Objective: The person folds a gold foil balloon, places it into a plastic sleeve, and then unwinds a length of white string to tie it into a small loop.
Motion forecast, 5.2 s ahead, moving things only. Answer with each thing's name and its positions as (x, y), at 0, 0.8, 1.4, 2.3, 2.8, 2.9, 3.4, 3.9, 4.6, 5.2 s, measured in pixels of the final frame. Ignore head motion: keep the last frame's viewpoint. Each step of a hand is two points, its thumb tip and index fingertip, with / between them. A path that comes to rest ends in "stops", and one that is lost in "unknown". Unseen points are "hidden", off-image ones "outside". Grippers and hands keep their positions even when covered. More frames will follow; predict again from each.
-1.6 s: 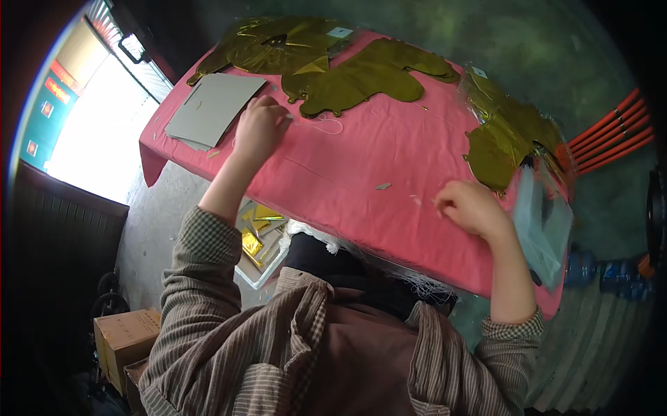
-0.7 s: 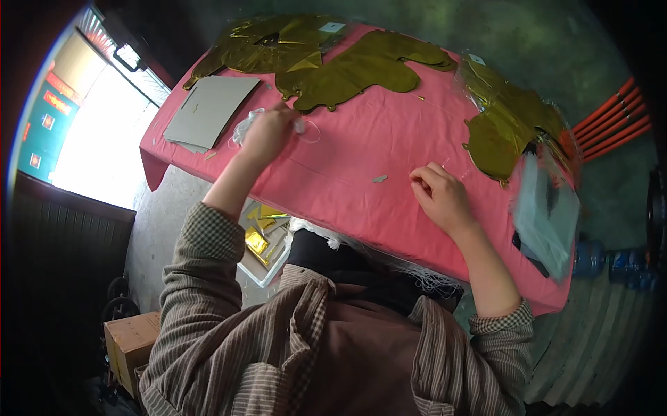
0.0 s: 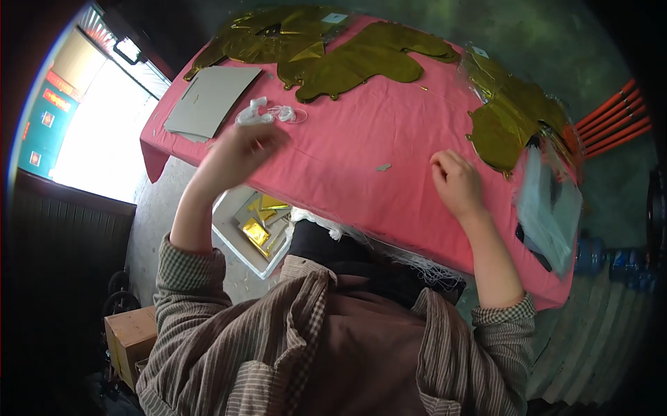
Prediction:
length of white string: hidden hidden (349, 220) (421, 140) (420, 159) (424, 147) (394, 182) (422, 139) (401, 196) (424, 141)
left hand: (271, 153)/(283, 145) (367, 229)/(371, 210) (347, 219)/(350, 221) (415, 158)/(448, 171) (405, 179)/(406, 189) (407, 182)/(407, 198) (381, 144)/(389, 164) (405, 175)/(409, 189) (384, 140)/(392, 156) (397, 143)/(406, 156)
right hand: (440, 165)/(437, 162) (437, 166)/(438, 165) (412, 181)/(411, 175) (426, 111)/(414, 93) (423, 175)/(406, 160) (427, 152)/(412, 135) (420, 177)/(403, 165) (424, 161)/(405, 144) (417, 192)/(394, 182) (427, 154)/(408, 138)

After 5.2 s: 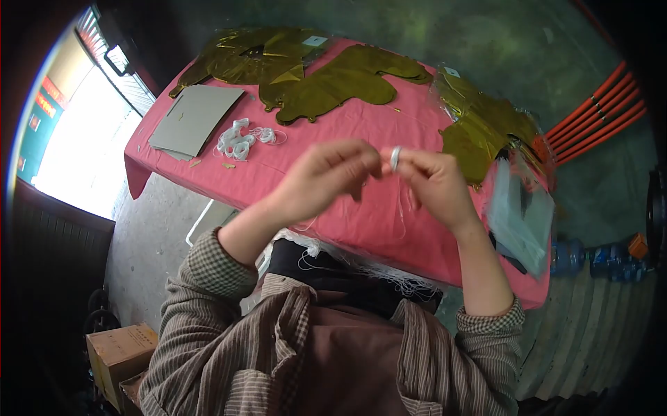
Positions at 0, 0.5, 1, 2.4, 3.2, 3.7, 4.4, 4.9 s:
length of white string: (395, 159) (390, 164) (378, 176) (255, 149) (261, 144) stops
length of white string: hidden hidden hidden hidden hidden (307, 235) (335, 214) (384, 183)
left hand: (370, 161)/(378, 173) (376, 178)/(378, 186) (368, 175)/(371, 181) (253, 155)/(253, 147) (315, 243)/(322, 232) (307, 237)/(308, 230) (331, 198)/(338, 193) (368, 200)/(377, 201)
right hand: (398, 171)/(380, 157) (391, 180)/(371, 171) (389, 175)/(373, 168) (398, 181)/(386, 165) (397, 172)/(390, 166) (395, 173)/(388, 167) (349, 216)/(335, 218) (405, 184)/(390, 169)

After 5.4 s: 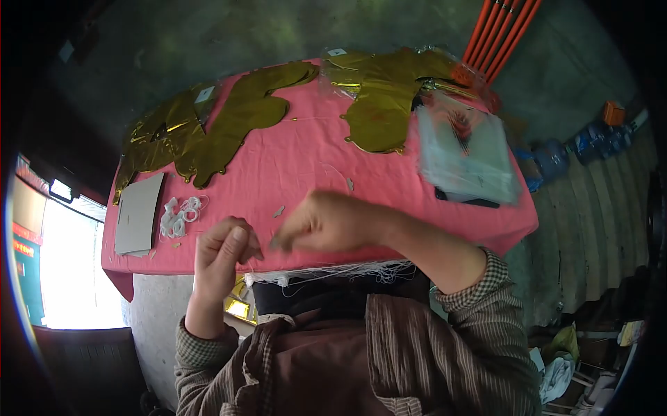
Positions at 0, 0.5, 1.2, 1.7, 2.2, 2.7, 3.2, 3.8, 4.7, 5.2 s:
length of white string: (273, 242) (262, 203) (274, 206) (274, 261) (282, 239) (272, 264) (292, 188) (288, 193) (286, 185) (290, 182)
left hand: (245, 230)/(258, 235) (269, 237)/(281, 246) (265, 235)/(279, 247) (259, 227)/(274, 238) (275, 235)/(286, 257) (264, 236)/(275, 245) (284, 219)/(296, 231) (271, 190)/(284, 197) (274, 194)/(281, 195) (264, 197)/(279, 190)
right hand: (292, 232)/(269, 230) (292, 222)/(267, 221) (289, 205)/(267, 202) (297, 265)/(274, 266) (304, 255)/(279, 250) (301, 266)/(278, 265) (304, 197)/(282, 190) (298, 202)/(275, 197) (293, 193)/(279, 194) (300, 173)/(283, 187)

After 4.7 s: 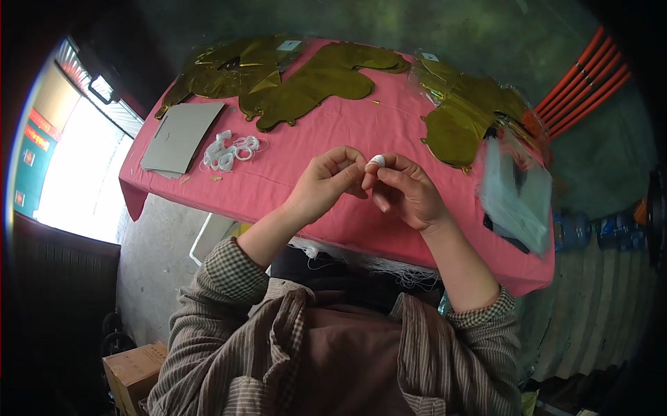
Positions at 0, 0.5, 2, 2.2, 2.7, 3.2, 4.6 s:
length of white string: (378, 160) (380, 159) (233, 135) (222, 142) hidden hidden hidden
length of white string: hidden hidden hidden hidden hidden (296, 241) (350, 192)
left hand: (362, 164)/(366, 167) (348, 163)/(363, 161) (228, 146)/(230, 136) (216, 152)/(219, 141) (288, 243)/(289, 235) (295, 242)/(295, 238) (347, 201)/(354, 216)
right hand: (383, 171)/(370, 166) (396, 154)/(372, 161) (377, 171)/(370, 172) (372, 179)/(367, 177) (370, 177)/(366, 179) (369, 178)/(365, 181) (373, 191)/(359, 184)

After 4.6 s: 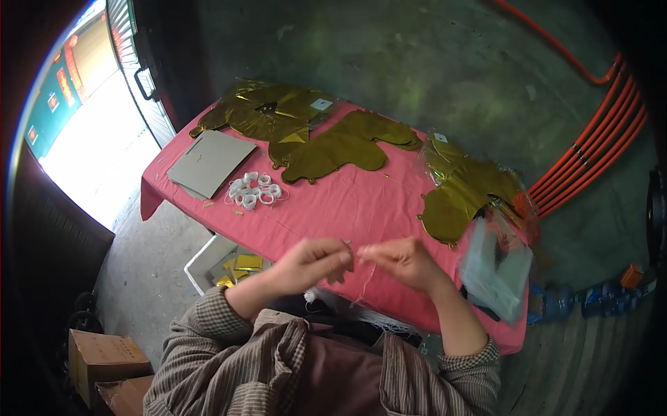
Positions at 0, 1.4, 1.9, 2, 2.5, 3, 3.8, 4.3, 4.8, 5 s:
length of white string: (354, 254) (351, 248) (364, 201) (349, 235) (364, 200) (357, 222) (353, 224) (364, 223) (359, 232) (359, 237)
left hand: (351, 260)/(353, 272) (342, 217)/(346, 231) (351, 214)/(354, 226) (345, 199)/(350, 210) (350, 213)/(352, 223) (348, 214)/(351, 224) (349, 233)/(348, 235) (349, 229)/(355, 237) (348, 235)/(355, 235) (350, 238)/(356, 233)
right hand: (372, 256)/(362, 249) (362, 241)/(351, 240) (367, 216)/(356, 208) (367, 225)/(353, 217) (365, 218)/(355, 204) (362, 234)/(347, 223) (356, 235)/(347, 225) (366, 229)/(353, 223) (359, 239)/(352, 236) (359, 241)/(353, 246)

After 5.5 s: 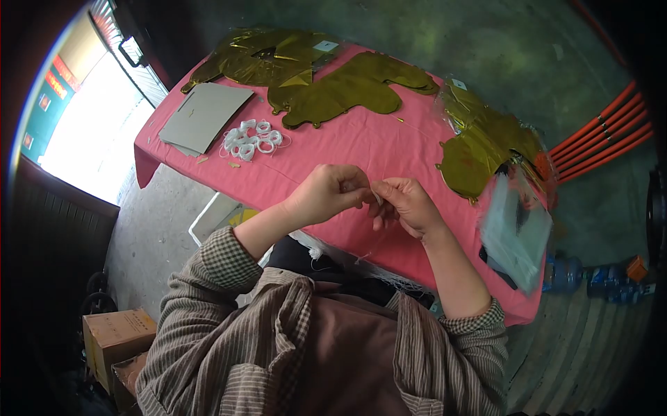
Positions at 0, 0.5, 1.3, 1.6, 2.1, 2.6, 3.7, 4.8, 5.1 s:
length of white string: (327, 164) (289, 146) (274, 139) stops
length of white string: hidden hidden hidden hidden (307, 223) (335, 227) (349, 180) (362, 198) (365, 201)
left hand: (364, 195)/(364, 191) (281, 151)/(279, 150) (295, 249)/(299, 244) (304, 265)/(313, 259) (263, 196)/(263, 197) (322, 147)/(344, 141) (339, 193)/(338, 214) (355, 184)/(360, 195) (348, 178)/(352, 191)
right hand: (378, 180)/(369, 198) (395, 174)/(385, 175) (374, 199)/(374, 193) (375, 198)/(374, 194) (365, 196)/(364, 192) (364, 175)/(357, 166) (361, 174)/(348, 170) (370, 205)/(352, 202) (370, 206)/(352, 202)

